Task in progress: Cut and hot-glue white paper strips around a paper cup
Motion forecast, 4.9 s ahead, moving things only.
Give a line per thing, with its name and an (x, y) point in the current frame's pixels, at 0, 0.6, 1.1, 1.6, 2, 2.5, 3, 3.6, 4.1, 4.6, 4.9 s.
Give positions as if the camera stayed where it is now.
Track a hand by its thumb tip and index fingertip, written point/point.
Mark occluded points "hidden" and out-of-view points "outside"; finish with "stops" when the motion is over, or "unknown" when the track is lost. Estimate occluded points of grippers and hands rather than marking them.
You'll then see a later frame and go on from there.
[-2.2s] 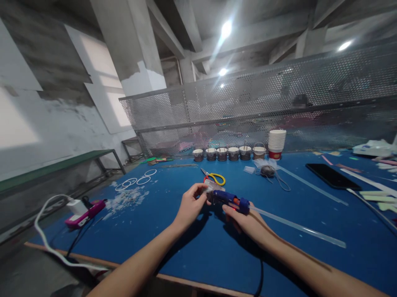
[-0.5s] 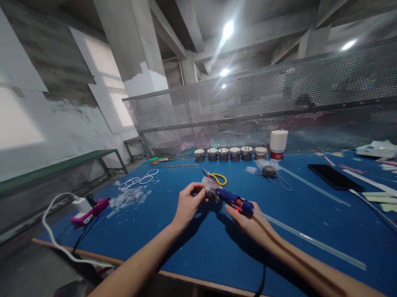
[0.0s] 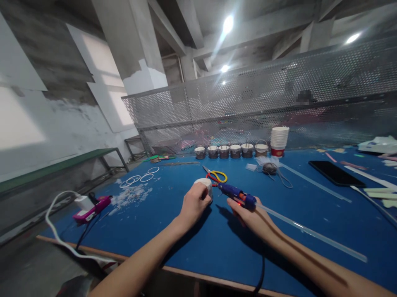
twine-wrapped paper cup: (204, 186) (204, 188) (205, 191) (206, 186) (205, 187) (204, 190) (208, 186) (209, 183) (212, 184) (208, 181) (215, 192)
left hand: (206, 194)/(207, 199) (205, 198)/(208, 188) (206, 202)/(208, 188) (211, 193)/(206, 200) (211, 200)/(206, 198) (190, 187)/(196, 181) (205, 184)/(205, 187) (206, 183)/(205, 185) (208, 184)/(207, 185) (203, 188)/(204, 180) (210, 189)/(206, 183)
right hand: (228, 199)/(237, 213) (229, 198)/(240, 211) (231, 196)/(238, 209) (230, 196)/(237, 210) (231, 195)/(238, 208) (230, 195)/(237, 208) (228, 198)/(236, 212) (225, 202)/(231, 216) (224, 202)/(230, 216) (224, 200)/(232, 213) (228, 197)/(230, 195)

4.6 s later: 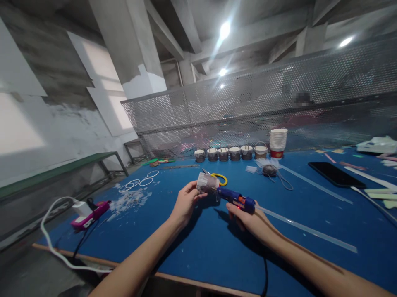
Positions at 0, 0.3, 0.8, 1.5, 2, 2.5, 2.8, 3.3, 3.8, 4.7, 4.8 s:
twine-wrapped paper cup: (208, 184) (215, 195) (220, 199) (206, 186) (208, 189) (209, 190) (208, 190) (208, 189) (207, 189) (204, 189) (205, 191)
blue hot glue gun: (238, 200) (240, 193) (243, 190) (238, 197) (237, 200) (236, 200) (236, 201) (234, 203) stops
left hand: (203, 191)/(204, 183) (210, 192)/(206, 186) (214, 200)/(219, 194) (201, 193)/(203, 189) (201, 197)/(203, 193) (202, 200)/(208, 193) (201, 200)/(208, 193) (201, 198)/(207, 195) (200, 198)/(207, 196) (202, 188)/(201, 194) (203, 188)/(201, 195)
right hand: (225, 203)/(233, 217) (228, 201)/(230, 198) (228, 197)/(230, 202) (226, 202)/(232, 219) (225, 205)/(232, 222) (223, 205)/(238, 225) (224, 207)/(240, 227) (222, 211)/(239, 226) (223, 212)/(233, 219) (221, 215)/(235, 221) (221, 214)/(235, 221)

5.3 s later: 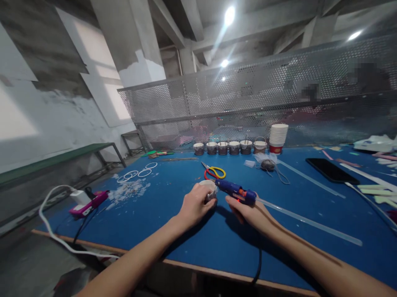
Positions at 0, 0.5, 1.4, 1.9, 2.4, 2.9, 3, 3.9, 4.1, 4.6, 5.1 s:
blue hot glue gun: (238, 193) (242, 188) (253, 177) (240, 187) (235, 193) (232, 196) (232, 196) (233, 194) (232, 194) (228, 203) (232, 200)
left hand: (213, 199)/(212, 203) (209, 195)/(209, 186) (199, 189)/(201, 191) (197, 185)/(198, 187) (199, 184)/(199, 184) (203, 187)/(203, 191) (203, 187)/(202, 192) (204, 187)/(203, 193) (204, 187)/(204, 193) (203, 187)/(203, 192) (199, 186)/(197, 190)
right hand: (224, 197)/(238, 214) (229, 192)/(237, 208) (239, 179)/(241, 191) (228, 191)/(232, 206) (222, 199)/(231, 216) (220, 203)/(231, 219) (220, 203)/(231, 218) (221, 202)/(235, 217) (221, 202)/(236, 218) (221, 209)/(230, 216) (223, 205)/(230, 212)

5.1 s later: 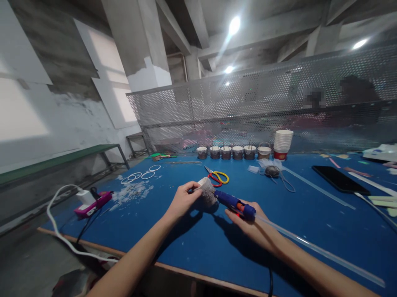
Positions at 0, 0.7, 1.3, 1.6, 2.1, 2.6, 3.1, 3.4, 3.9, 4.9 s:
twine-wrapped paper cup: (207, 191) (206, 193) (210, 193) (210, 192) (210, 192) (209, 187) (209, 191) (217, 186) (226, 186) (223, 187)
blue hot glue gun: (236, 205) (238, 203) (237, 199) (244, 194) (247, 189) (243, 190) (245, 188) (247, 186) stops
left hand: (202, 190)/(201, 194) (205, 196)/(203, 200) (214, 206)/(213, 196) (210, 201)/(211, 187) (204, 192)/(207, 191) (215, 198)/(214, 198) (210, 198)/(213, 191) (213, 187)/(215, 191) (226, 193)/(227, 198) (224, 195)/(224, 200)
right hand: (226, 211)/(234, 219) (226, 209)/(236, 217) (228, 205)/(235, 212) (232, 199)/(242, 214) (235, 196)/(237, 201) (233, 200)/(235, 202) (234, 197)/(236, 197) (234, 193)/(234, 193) (236, 190)/(238, 191) (236, 189)/(236, 189)

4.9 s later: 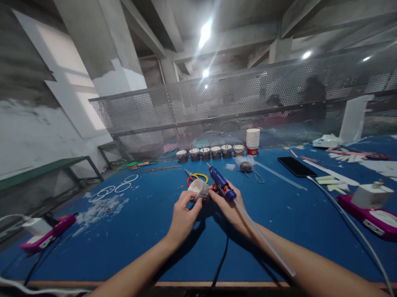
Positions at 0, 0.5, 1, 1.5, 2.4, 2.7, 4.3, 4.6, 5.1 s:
twine-wrapped paper cup: (199, 191) (202, 191) (200, 192) (202, 193) (195, 192) (196, 195) (188, 194) (188, 198) (177, 192)
blue hot glue gun: (222, 184) (228, 180) (222, 185) (218, 185) (230, 180) (230, 182) hidden (212, 187) (216, 183)
left hand: (201, 198)/(202, 203) (196, 197)/(197, 201) (201, 199)/(204, 201) (204, 200)/(206, 206) (192, 190)/(192, 195) (202, 206)/(200, 199) (196, 197)/(197, 188) (197, 208)/(198, 192) (177, 208)/(183, 192)
right hand: (211, 191)/(212, 190) (220, 187)/(222, 189) (211, 193)/(212, 190) (209, 195)/(214, 196) (220, 187)/(221, 189) (220, 188)/(221, 190) unknown

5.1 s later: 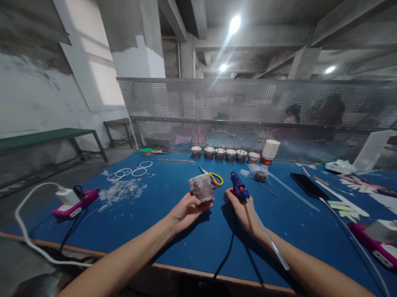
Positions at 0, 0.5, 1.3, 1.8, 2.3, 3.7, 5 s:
twine-wrapped paper cup: (202, 188) (197, 187) (196, 193) (200, 193) (192, 187) (197, 188) (193, 186)
blue hot glue gun: (239, 187) (225, 181) (226, 192) (220, 189) (222, 191) (219, 190) (233, 185)
left hand: (202, 204)/(206, 189) (197, 195)/(202, 181) (195, 189)/(199, 186) (204, 192)/(203, 185) (192, 184)/(193, 182) (199, 190)/(198, 185) (199, 193)/(189, 183)
right hand: (226, 190)/(229, 194) (213, 184)/(214, 185) (213, 195)/(212, 191) (208, 193)/(210, 193) (210, 195)/(211, 196) (207, 195)/(210, 195) (220, 186)/(223, 190)

